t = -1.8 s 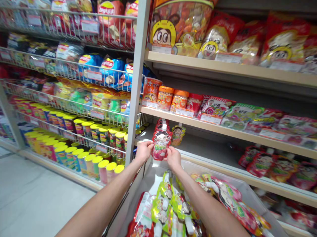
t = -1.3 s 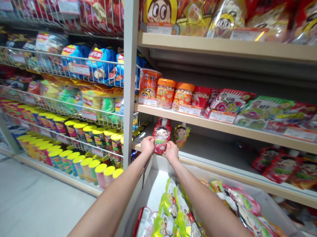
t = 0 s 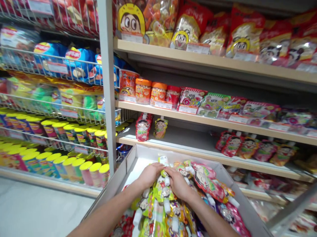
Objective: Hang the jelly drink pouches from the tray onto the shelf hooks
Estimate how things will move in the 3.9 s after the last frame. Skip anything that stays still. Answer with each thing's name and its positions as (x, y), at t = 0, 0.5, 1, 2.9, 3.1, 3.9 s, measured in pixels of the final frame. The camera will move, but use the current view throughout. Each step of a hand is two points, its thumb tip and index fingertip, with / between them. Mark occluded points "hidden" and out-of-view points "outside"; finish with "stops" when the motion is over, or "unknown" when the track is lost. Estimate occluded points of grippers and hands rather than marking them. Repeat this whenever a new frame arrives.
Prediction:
green jelly drink pouch: (163, 184) (165, 186) (167, 161) (161, 132) stops
green jelly drink pouch: hidden hidden (165, 187) (164, 187) (164, 189) (164, 181)
left hand: (163, 172)/(169, 170) (160, 164)/(164, 163) (162, 159)/(161, 160) (156, 182)/(164, 176) (155, 185)/(163, 176) (160, 171)/(166, 169)
right hand: (172, 180)/(160, 170) (172, 173)/(165, 163) (175, 156)/(170, 157) (173, 183)/(164, 173) (171, 186)/(162, 177) (173, 178)/(166, 168)

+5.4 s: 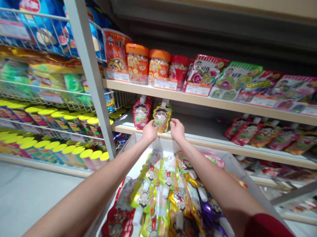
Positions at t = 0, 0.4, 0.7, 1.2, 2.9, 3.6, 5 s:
green jelly drink pouch: (151, 170) (151, 170) (152, 173) (155, 172) (159, 126) (161, 119) (161, 118)
left hand: (156, 131)/(155, 124) (149, 172)/(158, 164) (143, 178)/(154, 171) (147, 166)/(151, 167) (151, 125)/(155, 127) (155, 124)/(156, 119) unknown
right hand: (171, 124)/(169, 123) (169, 180)/(162, 171) (160, 193)/(154, 181) (161, 176)/(158, 177) (167, 128)/(165, 129) (172, 124)/(171, 120) (176, 173)/(169, 169)

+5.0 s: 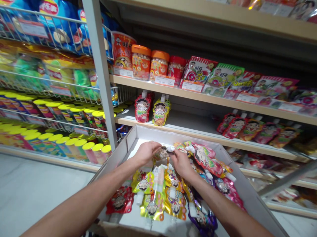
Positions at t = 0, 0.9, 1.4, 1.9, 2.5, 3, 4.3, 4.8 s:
green jelly drink pouch: (162, 155) (157, 131) (158, 115) (161, 113) stops
orange jelly drink pouch: hidden hidden (177, 150) (177, 150) (181, 156) (179, 154) (164, 150) (179, 121)
right hand: (171, 155)/(166, 152) (166, 129)/(166, 131) (166, 113)/(164, 115) (169, 112)/(169, 111) (188, 152)/(183, 146) (187, 157)/(178, 150) (170, 145)/(167, 147) (186, 115)/(183, 116)

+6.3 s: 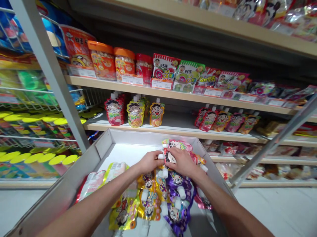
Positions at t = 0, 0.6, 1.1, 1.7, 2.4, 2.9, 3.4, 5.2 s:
orange jelly drink pouch: (160, 165) (165, 158) (169, 144) (167, 148) (162, 141) (156, 116) (155, 114) (155, 113)
orange jelly drink pouch: (162, 188) (162, 188) (162, 188) (162, 188) (162, 188) (162, 188) (162, 188) (157, 167)
left hand: (164, 161)/(166, 155) (166, 162)/(169, 161) (167, 134)/(165, 134) (164, 137)/(164, 138) (156, 135)/(158, 138) (150, 114)/(152, 115) (150, 115)/(149, 113) (150, 158)/(152, 160)
right hand: (167, 162)/(166, 149) (178, 153)/(178, 148) unknown

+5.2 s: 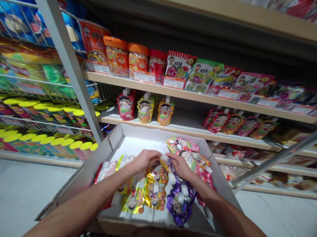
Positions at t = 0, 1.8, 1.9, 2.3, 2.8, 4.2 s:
orange jelly drink pouch: (164, 164) (165, 114) stops
orange jelly drink pouch: (157, 174) (157, 174) (157, 174) (159, 168) (157, 171) (156, 153)
left hand: (158, 156)/(159, 157) (159, 117)/(158, 113) unknown
right hand: (172, 161)/(164, 156) (170, 119)/(168, 119) (171, 121)/(170, 118) (168, 160)/(161, 153) (167, 175)/(158, 165) (164, 154)/(160, 155)

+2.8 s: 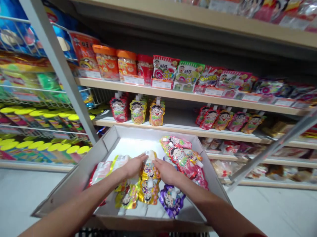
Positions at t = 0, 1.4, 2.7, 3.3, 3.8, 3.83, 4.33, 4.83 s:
orange jelly drink pouch: (150, 168) (149, 151) (156, 114) stops
orange jelly drink pouch: (149, 192) (149, 192) (149, 192) (149, 192) (149, 192) (149, 192) (148, 185) (151, 162)
left hand: (141, 166)/(150, 157) (146, 147)/(148, 148) unknown
right hand: (159, 171)/(151, 162) (156, 151)/(154, 153) (162, 118)/(159, 120) (155, 158)/(150, 151) (159, 183)/(147, 175) (158, 183)/(146, 176) (156, 179)/(148, 174) (158, 164)/(151, 160)

